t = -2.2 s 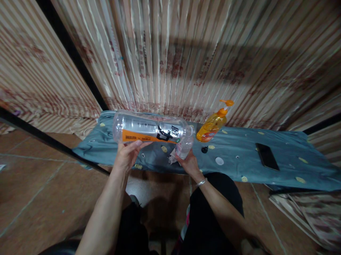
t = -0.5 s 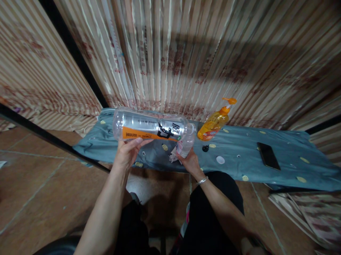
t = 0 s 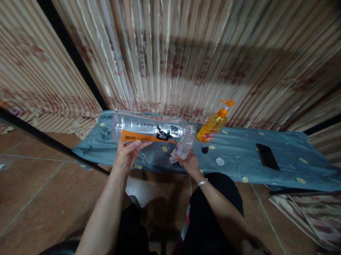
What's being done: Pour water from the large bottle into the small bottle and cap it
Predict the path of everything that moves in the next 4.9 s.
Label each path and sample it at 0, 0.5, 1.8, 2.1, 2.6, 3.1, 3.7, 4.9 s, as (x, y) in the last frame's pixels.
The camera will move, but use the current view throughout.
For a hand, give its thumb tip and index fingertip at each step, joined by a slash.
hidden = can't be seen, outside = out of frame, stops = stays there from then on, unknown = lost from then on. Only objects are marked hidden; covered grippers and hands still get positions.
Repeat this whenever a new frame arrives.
left hand: (143, 139)/(136, 122) (141, 139)/(136, 123) (139, 137)/(136, 123) (139, 137)/(135, 120) (139, 137)/(136, 121) (138, 136)/(135, 119) stops

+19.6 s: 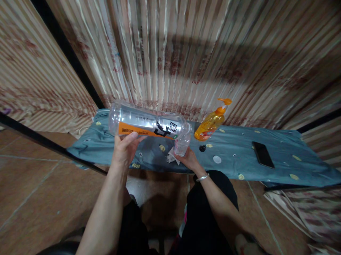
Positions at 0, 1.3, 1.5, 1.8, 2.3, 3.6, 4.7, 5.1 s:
left hand: (140, 132)/(133, 114) (140, 131)/(133, 114) (139, 131)/(132, 113) (139, 131)/(133, 113) (137, 130)/(135, 118) (136, 128)/(133, 122) (141, 130)/(133, 116) (140, 130)/(130, 116)

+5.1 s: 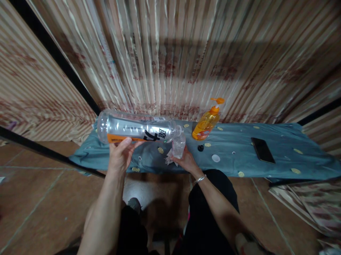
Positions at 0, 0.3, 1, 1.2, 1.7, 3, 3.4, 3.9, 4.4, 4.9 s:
left hand: (133, 137)/(124, 123) (133, 137)/(125, 123) (130, 136)/(129, 133) (132, 135)/(130, 130) (132, 136)/(127, 128) (134, 136)/(123, 122) (133, 136)/(122, 122) (134, 136)/(121, 120) (134, 135)/(120, 120) (134, 136)/(124, 121)

